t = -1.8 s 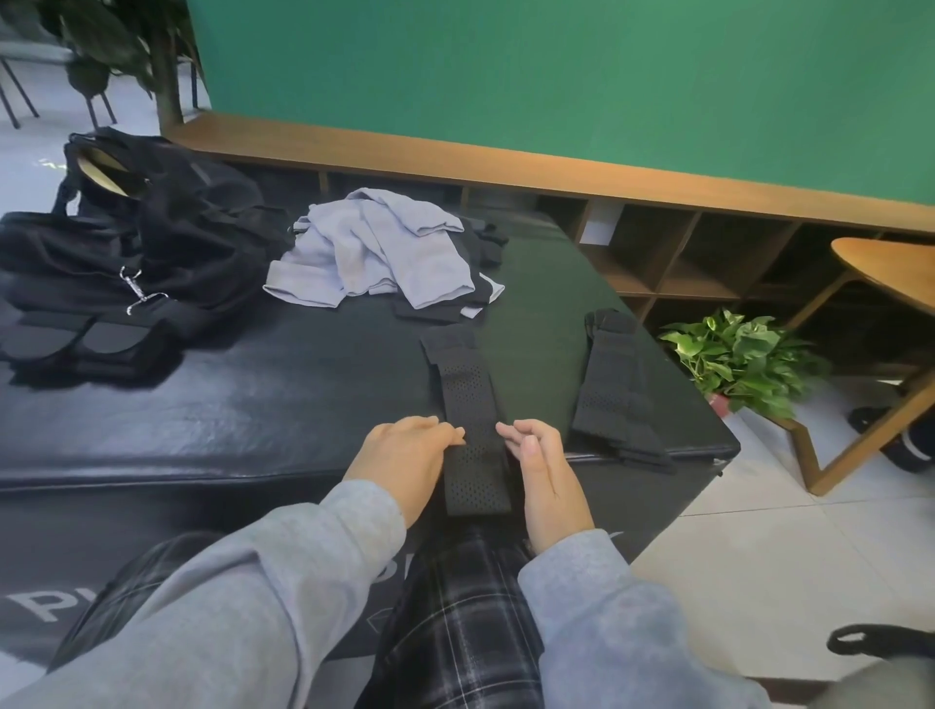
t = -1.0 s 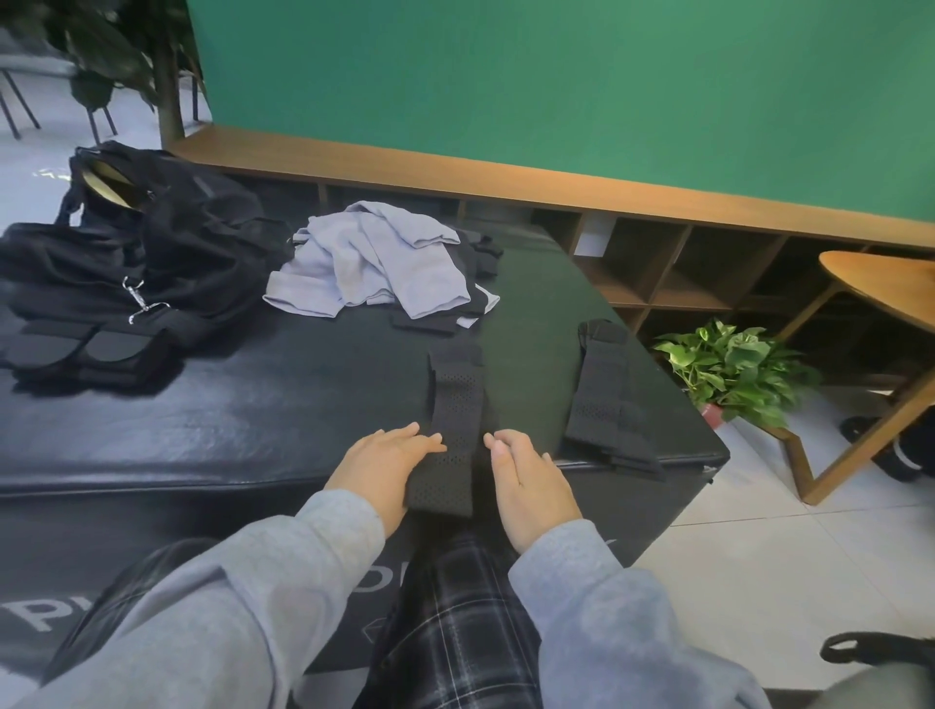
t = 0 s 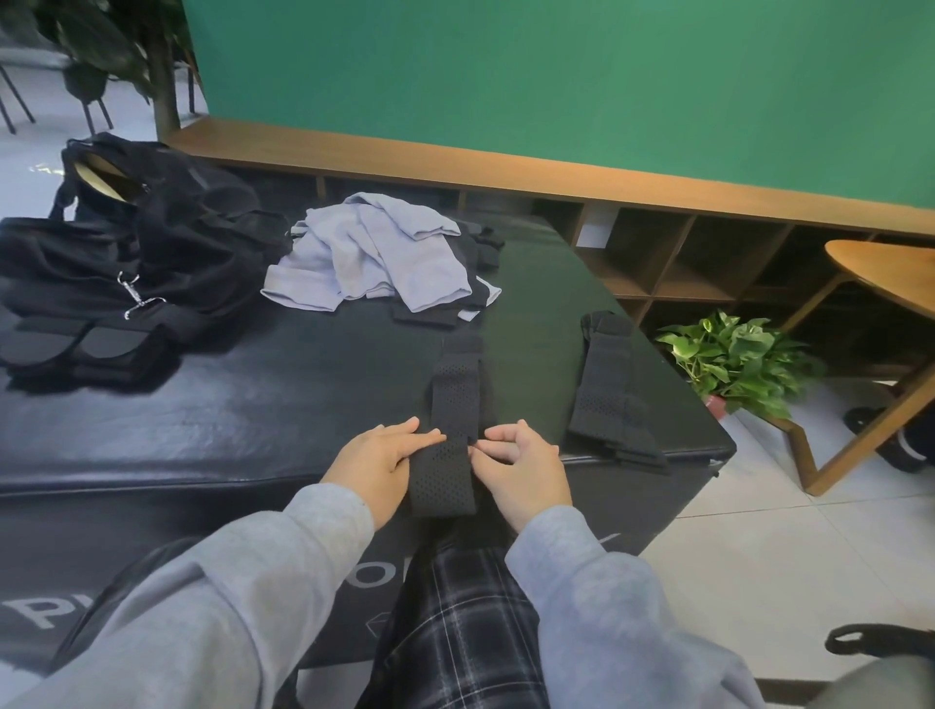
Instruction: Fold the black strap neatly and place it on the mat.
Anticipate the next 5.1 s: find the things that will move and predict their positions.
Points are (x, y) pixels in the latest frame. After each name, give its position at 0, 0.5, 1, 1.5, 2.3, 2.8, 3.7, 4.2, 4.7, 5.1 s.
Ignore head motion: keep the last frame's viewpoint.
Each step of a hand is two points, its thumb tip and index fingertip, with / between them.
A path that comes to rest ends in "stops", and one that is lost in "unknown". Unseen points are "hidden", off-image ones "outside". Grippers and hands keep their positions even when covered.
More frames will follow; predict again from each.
black mesh strap: (454, 427) (449, 433) (440, 420) (382, 438) (366, 427) (359, 421) (351, 408) stops
black mesh strap: (476, 424) (470, 425) (459, 420) (458, 427) (456, 420) stops
left hand: (405, 447)/(441, 418) (397, 446)/(440, 424) (397, 440)/(428, 423) (329, 488)/(373, 423) (295, 517)/(359, 430) (379, 546)/(380, 459) (365, 478)/(364, 468) (344, 455)/(335, 430) (342, 456)/(345, 434) (351, 474)/(357, 441)
right hand: (467, 437)/(482, 430) (472, 453)/(473, 422) (469, 434)/(480, 412) (473, 431)/(471, 414) (481, 429)/(466, 417) (474, 417)/(462, 409) (380, 444)/(363, 424) (362, 461)/(374, 446) (369, 466)/(371, 438) (373, 475)/(373, 439)

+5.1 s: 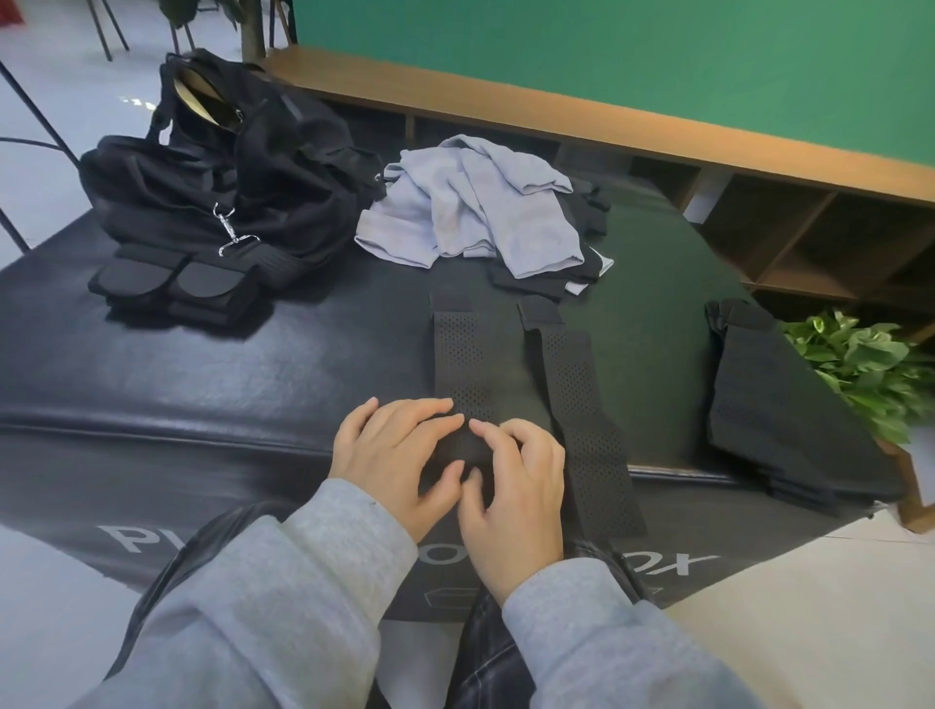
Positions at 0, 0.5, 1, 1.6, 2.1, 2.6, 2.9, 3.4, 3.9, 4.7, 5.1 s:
black mesh strap: (463, 380) (461, 376) (461, 386) (464, 383) (467, 386) (466, 386) (467, 383) (474, 401) (456, 392) (461, 400) (453, 405)
left hand: (455, 461)/(459, 422) (442, 445)/(457, 423) (439, 451)/(456, 426) (441, 426)/(447, 424) (450, 431)/(445, 412) (426, 440)/(445, 404) (431, 432)/(446, 402) (436, 426)/(429, 419) (453, 434)/(443, 398) (431, 447)/(437, 425) (443, 447)/(432, 422)
right hand: (478, 465)/(478, 422) (479, 448)/(471, 427) (491, 459)/(471, 434) (490, 438)/(495, 415) (480, 443)/(482, 408) (482, 446)/(483, 408) (489, 439)/(481, 417) (496, 441)/(493, 425) (476, 444)/(476, 409) (489, 440)/(493, 405) (485, 441)/(495, 392)

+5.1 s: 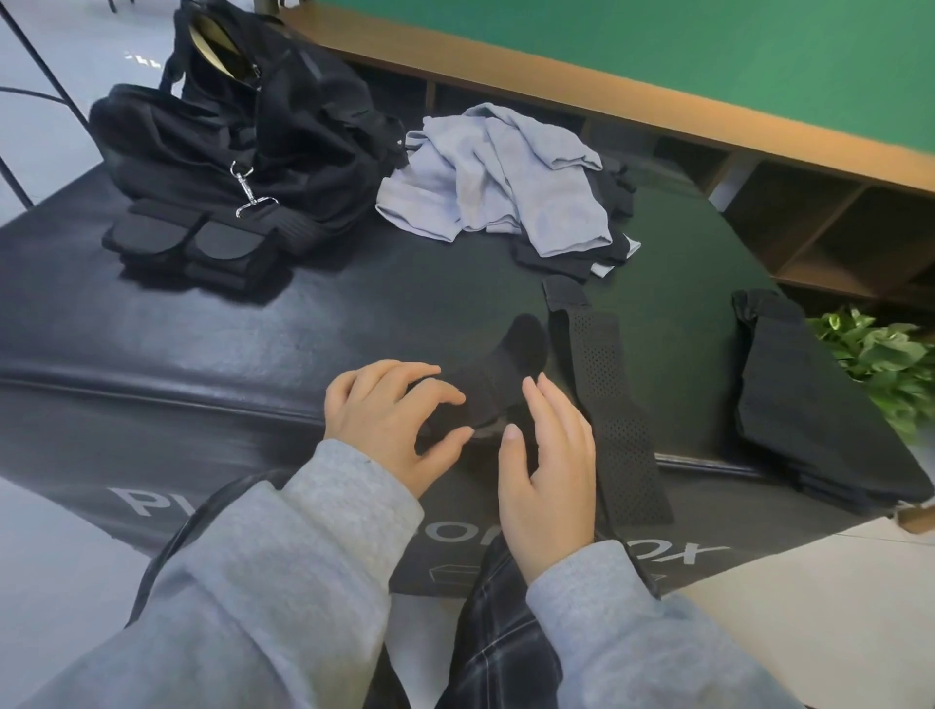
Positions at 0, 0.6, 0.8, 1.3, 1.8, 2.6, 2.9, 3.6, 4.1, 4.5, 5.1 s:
black mesh strap: (482, 383) (447, 397) (449, 396) (471, 405) (423, 372) (170, 308) (138, 293) (113, 293) stops
black mesh strap: (606, 398) (606, 398) (606, 398) (606, 398) (606, 398) (606, 398) (606, 398) (606, 398) (606, 398) (596, 391) (493, 371)
left hand: (468, 425)/(455, 400) (469, 419)/(428, 349) (472, 420)/(449, 336) (472, 424)/(455, 409) (421, 405)/(406, 400) (192, 336)/(180, 341) (137, 328)/(147, 311) (264, 345)/(263, 300) (456, 401)/(477, 369) (487, 484)/(494, 444) (466, 508)/(474, 422)
right hand: (512, 422)/(521, 372) (501, 429)/(478, 402) (503, 431)/(479, 405) (485, 435)/(489, 384) (440, 426)/(458, 345) (374, 367)/(396, 307) (376, 366)/(396, 306) (457, 336)/(435, 342) (600, 399)/(588, 372) (567, 454)/(595, 388) (487, 402)/(486, 357)

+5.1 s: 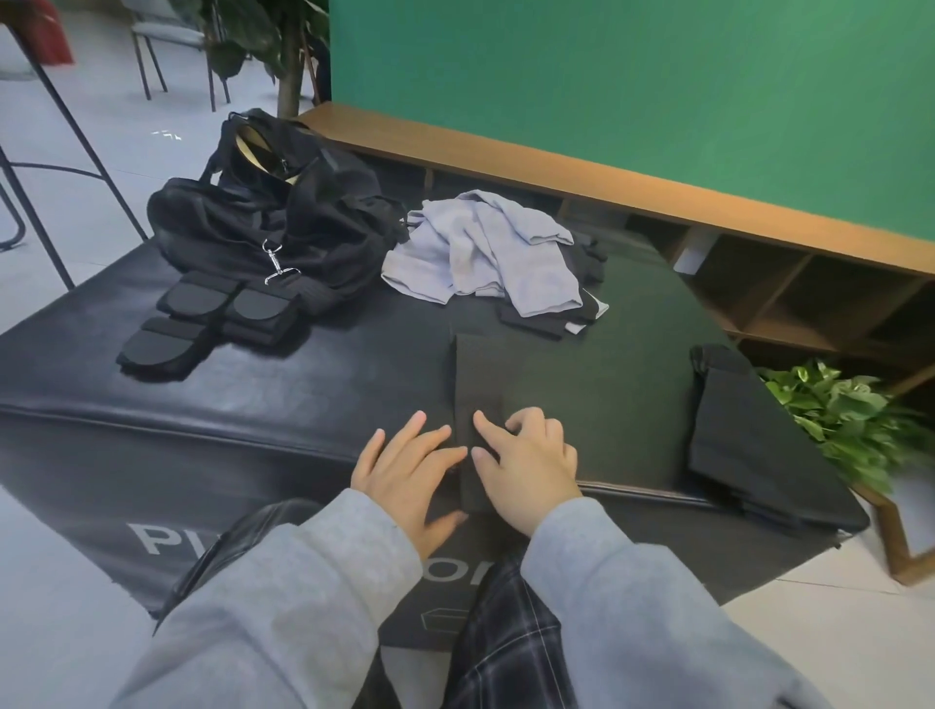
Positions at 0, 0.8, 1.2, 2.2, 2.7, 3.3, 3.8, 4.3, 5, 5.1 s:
black mesh strap: (479, 414) (468, 401) (473, 396) (468, 401) (465, 392) (453, 400) stops
left hand: (456, 536)/(462, 457) (442, 440)/(431, 452) (444, 437)/(444, 417) (454, 458)/(448, 417) (440, 442)/(448, 418) (439, 437)/(427, 408) (465, 462)/(442, 429) (434, 441)/(436, 427) (428, 431)/(425, 405) (430, 443)/(432, 413)
right hand: (474, 439)/(473, 402) (470, 445)/(470, 426) (483, 435)/(497, 417) (466, 463)/(465, 409) (474, 440)/(464, 427) (484, 439)/(490, 430) (474, 434)/(467, 414) (474, 445)/(462, 426) (474, 440)/(478, 398) (476, 440)/(479, 398)

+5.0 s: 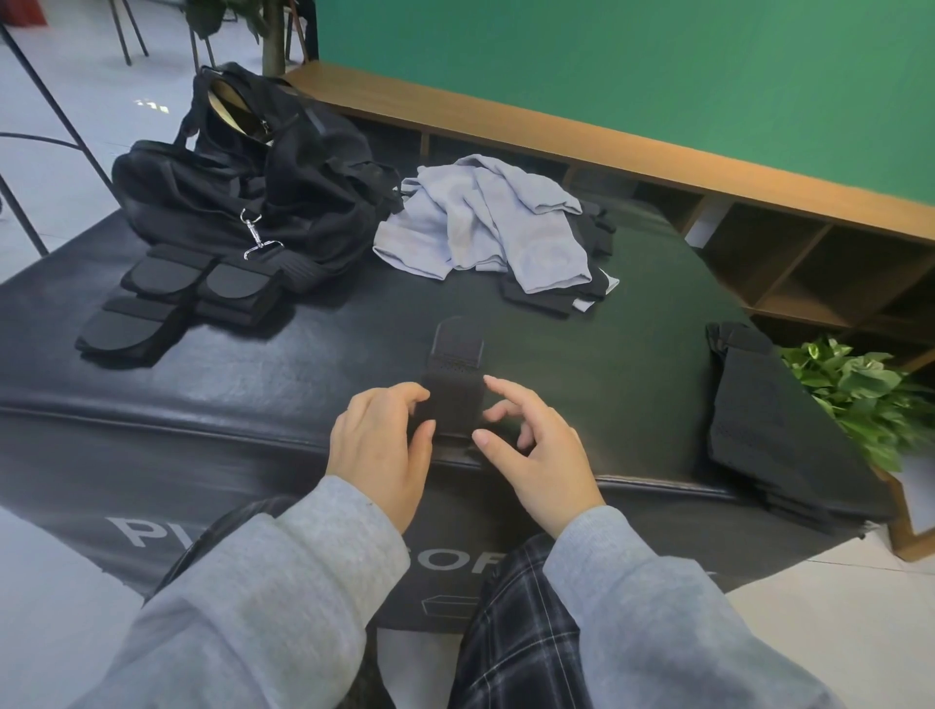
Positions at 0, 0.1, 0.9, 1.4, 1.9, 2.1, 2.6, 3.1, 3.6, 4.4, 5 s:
black mesh strap: (456, 384) (456, 385) (454, 392) (449, 412) (449, 421) (445, 413) (284, 371) (177, 320) (144, 320) stops
left hand: (425, 420)/(421, 391) (427, 433)/(428, 400) (464, 445)/(432, 425) (467, 442)/(423, 394) (463, 446)/(433, 408) (450, 447)/(429, 409) (288, 393)/(264, 365) (185, 354)/(153, 326) (137, 332)/(93, 316) (430, 396)/(423, 357) (494, 490)/(500, 442)
right hand: (475, 430)/(479, 385) (477, 430)/(481, 384) (467, 393)/(496, 348) (480, 407)/(449, 391) (489, 408)/(447, 407) (502, 399)/(463, 383) (488, 400)/(459, 391) (486, 402)/(456, 396) (485, 400)/(457, 397) (598, 439)/(571, 424) (689, 466)/(739, 410)

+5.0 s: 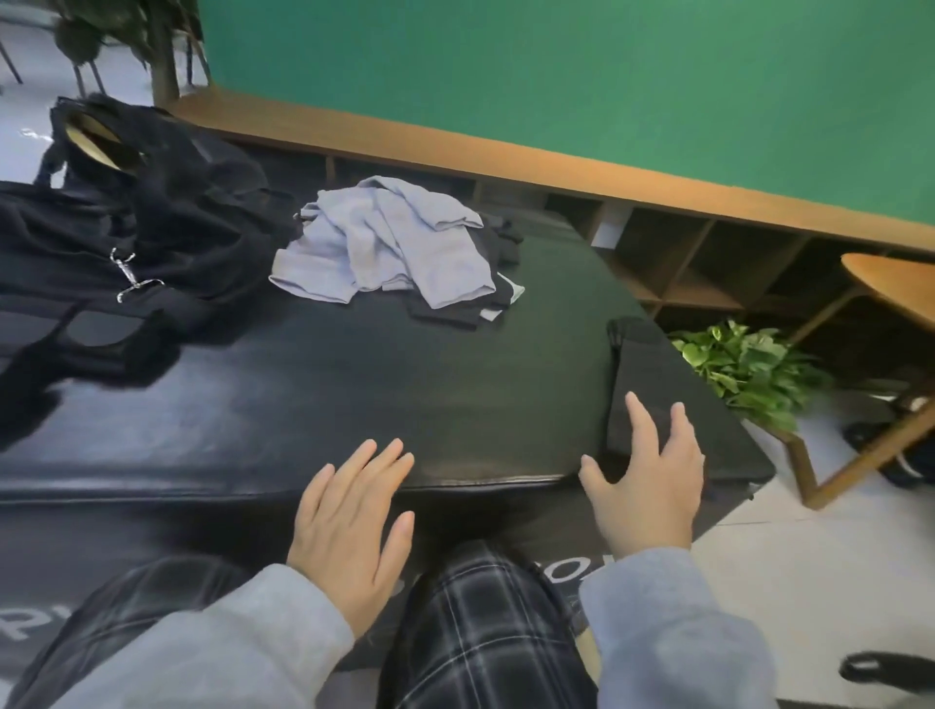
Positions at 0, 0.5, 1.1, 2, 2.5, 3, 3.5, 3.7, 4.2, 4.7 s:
black mesh strap: (649, 387) (645, 386) (521, 400) (421, 417) (350, 408) (357, 404) (356, 407) (361, 412) (361, 420) (362, 412)
left hand: (402, 511)/(408, 461) (402, 513)/(414, 467) (409, 511)/(417, 464) (376, 473)/(392, 465) (335, 465)/(325, 453) (347, 479)/(343, 451) (353, 496)/(352, 452) (341, 498)/(351, 451) (344, 468)/(346, 443) (343, 479)/(336, 447)
right hand: (591, 456)/(628, 398) (640, 427)/(632, 406) (540, 453)/(533, 431) (416, 493)/(408, 474) (373, 470)/(379, 470) (373, 488)/(377, 432) (371, 497)/(372, 445) (371, 495)/(370, 458) (387, 483)/(370, 454) (384, 480)/(379, 453)

